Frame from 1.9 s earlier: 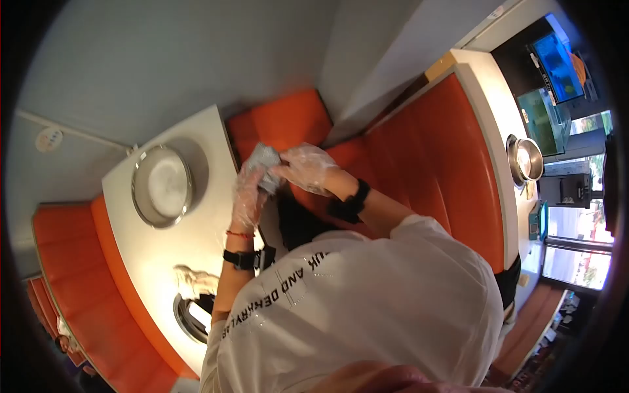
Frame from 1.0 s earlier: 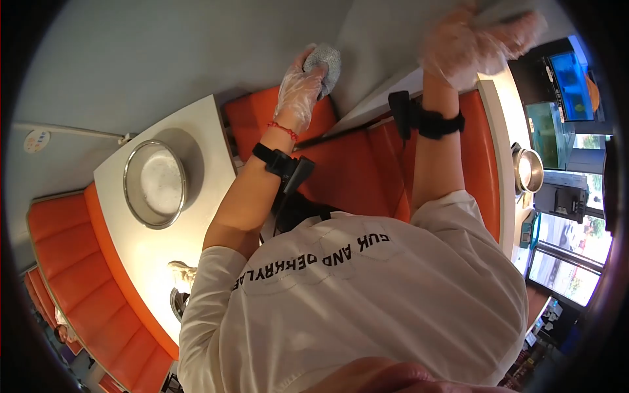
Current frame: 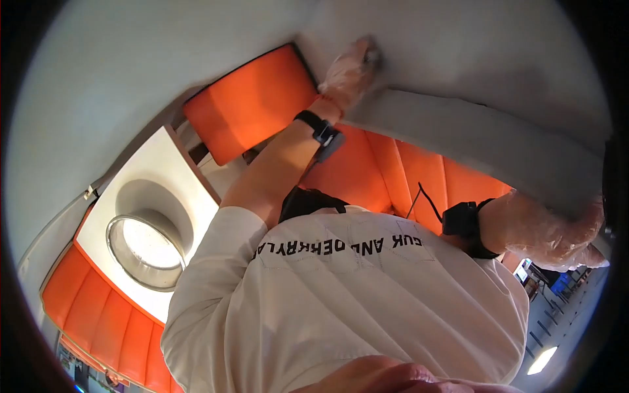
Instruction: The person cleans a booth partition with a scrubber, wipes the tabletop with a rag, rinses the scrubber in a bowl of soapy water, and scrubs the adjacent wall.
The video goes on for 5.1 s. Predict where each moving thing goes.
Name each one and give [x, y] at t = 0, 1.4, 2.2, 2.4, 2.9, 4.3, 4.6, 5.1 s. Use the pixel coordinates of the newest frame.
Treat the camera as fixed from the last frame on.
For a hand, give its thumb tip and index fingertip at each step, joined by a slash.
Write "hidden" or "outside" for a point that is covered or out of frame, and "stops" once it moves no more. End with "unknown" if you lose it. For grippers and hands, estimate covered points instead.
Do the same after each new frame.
grey mesh scrubber cloth: [371, 57] [364, 134] [364, 139] [364, 141] [383, 135] [339, 158] [333, 137] [343, 125]
grey partition covering strip: [452, 123] [452, 127] [439, 135] [438, 132] [451, 126] [427, 139] [415, 123] [417, 122]
left hand: [371, 64]/[367, 53] [383, 127]/[390, 111] [379, 137]/[386, 123] [384, 127]/[390, 114] [394, 118]/[398, 114] [347, 143]/[362, 120] [338, 119]/[344, 108] [347, 103]/[348, 97]

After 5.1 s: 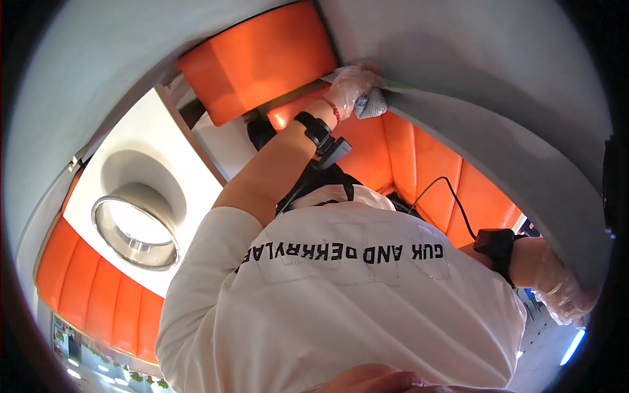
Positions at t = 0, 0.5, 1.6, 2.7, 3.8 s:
grey mesh scrubber cloth: [371, 102] [369, 113] [339, 75] [485, 49] [376, 372]
grey partition covering strip: [452, 118] [441, 119] [474, 73] stops
left hand: [380, 79]/[380, 71] [369, 91]/[369, 76] [322, 50]/[329, 45] [473, 59]/[483, 35] outside/[358, 385]

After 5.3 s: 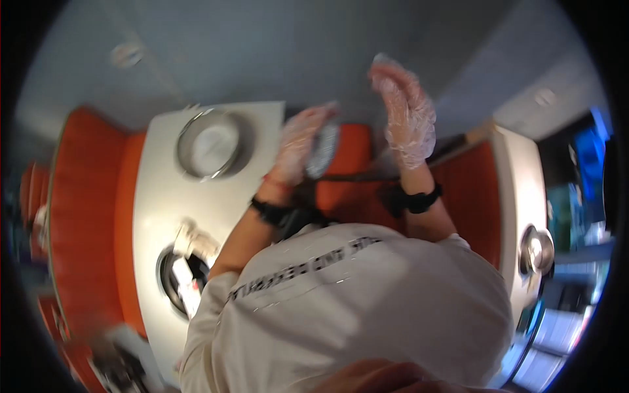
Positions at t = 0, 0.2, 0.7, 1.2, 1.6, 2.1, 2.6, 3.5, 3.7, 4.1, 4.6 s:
grey mesh scrubber cloth: [323, 148] [343, 137] [411, 93] [409, 101] [407, 106] [419, 84] [419, 93] [401, 104] [399, 103] [395, 101] [391, 103]
grey partition covering strip: [437, 123] [437, 123] [437, 123] [456, 146] [461, 140] [475, 108] [482, 105] [457, 109] [454, 108] [448, 102] [443, 97]
left hand: [324, 119]/[333, 109] [351, 100]/[360, 102] [434, 74]/[434, 76] [439, 90]/[439, 100] [434, 98]/[435, 105] [437, 68]/[441, 69] [431, 79]/[435, 75] [423, 88]/[426, 94] [420, 87]/[425, 90] [415, 85]/[422, 89] [411, 87]/[418, 90]
right hand: [391, 79]/[386, 66] [491, 61]/[521, 65] [457, 56]/[489, 51] [451, 58]/[492, 62] [450, 55]/[493, 66] [450, 59]/[489, 62] [444, 57]/[484, 53] [448, 66]/[481, 66] [449, 69]/[481, 66] [445, 66]/[476, 61] [450, 67]/[485, 65]

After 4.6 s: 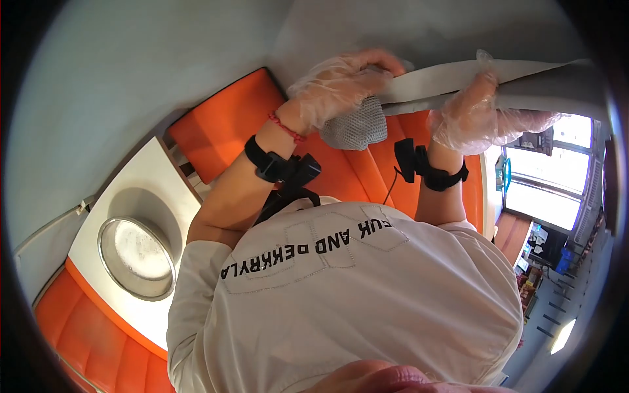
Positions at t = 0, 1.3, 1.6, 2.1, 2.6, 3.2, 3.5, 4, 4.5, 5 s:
grey mesh scrubber cloth: [356, 121] [248, 226] [284, 240] [269, 274] outside hidden outside hidden hidden hidden
grey partition covering strip: [437, 80] [500, 245] [500, 245] [500, 245] [500, 245] hidden hidden hidden hidden hidden
left hand: [389, 81]/[397, 79] [190, 195]/[190, 172] [230, 227]/[236, 211] [207, 258]/[212, 230] [167, 222]/[172, 205] [158, 218]/[165, 209] [146, 233]/[154, 223] [144, 257]/[149, 246] [169, 298]/[168, 295] [169, 304]/[171, 302]
right hand: [489, 68]/[554, 98] [502, 80]/[566, 114] [506, 106]/[568, 123] [283, 322]/[251, 278] outside unknown

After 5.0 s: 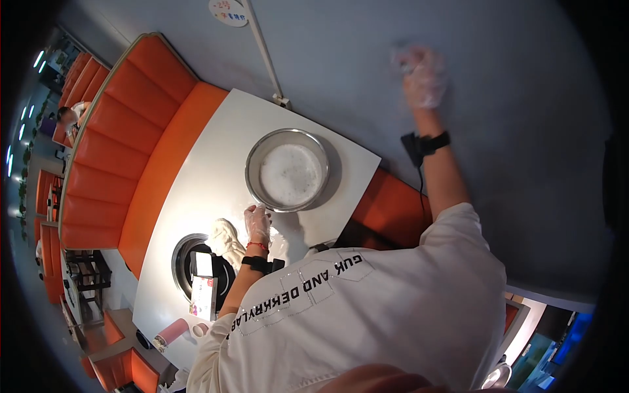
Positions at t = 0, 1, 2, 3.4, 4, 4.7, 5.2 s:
grey mesh scrubber cloth: [405, 57] [346, 58] [314, 26] [328, 86] [287, 51] [332, 97] [307, 72]
left hand: [262, 204]/[258, 205] [267, 201]/[266, 204] [265, 195]/[265, 200] [247, 201]/[251, 204] [261, 212]/[251, 214] stops
right hand: [405, 65]/[400, 57] [340, 64]/[341, 59] [319, 27]/[324, 26] [321, 86]/[321, 87] [294, 47]/[295, 44] [327, 100]/[331, 100] [312, 66]/[314, 66]

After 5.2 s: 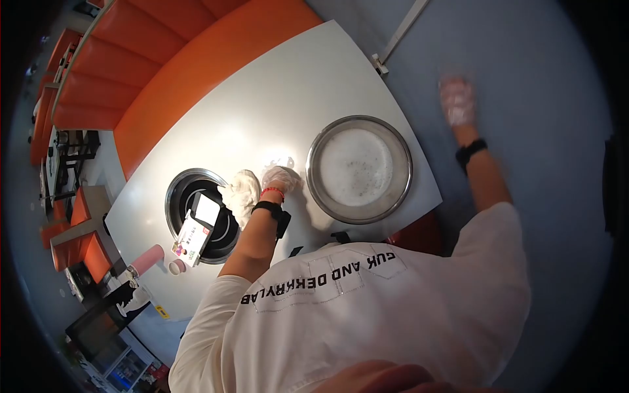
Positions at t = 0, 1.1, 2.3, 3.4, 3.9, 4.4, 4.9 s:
grey mesh scrubber cloth: [453, 84] [360, 169] [376, 160] [362, 171] [366, 183] [373, 202] [371, 202]
left hand: [300, 183]/[284, 174] [297, 202]/[293, 198] [327, 207]/[323, 199] [318, 203]/[308, 192] [315, 201]/[309, 191] [368, 212]/[348, 178] [358, 198]/[374, 189]
right hand: [463, 82]/[465, 85] [357, 181]/[354, 175] [376, 159]/[380, 143] [368, 175]/[364, 172] [372, 169]/[369, 164] [381, 196]/[368, 188] [367, 205]/[361, 186]

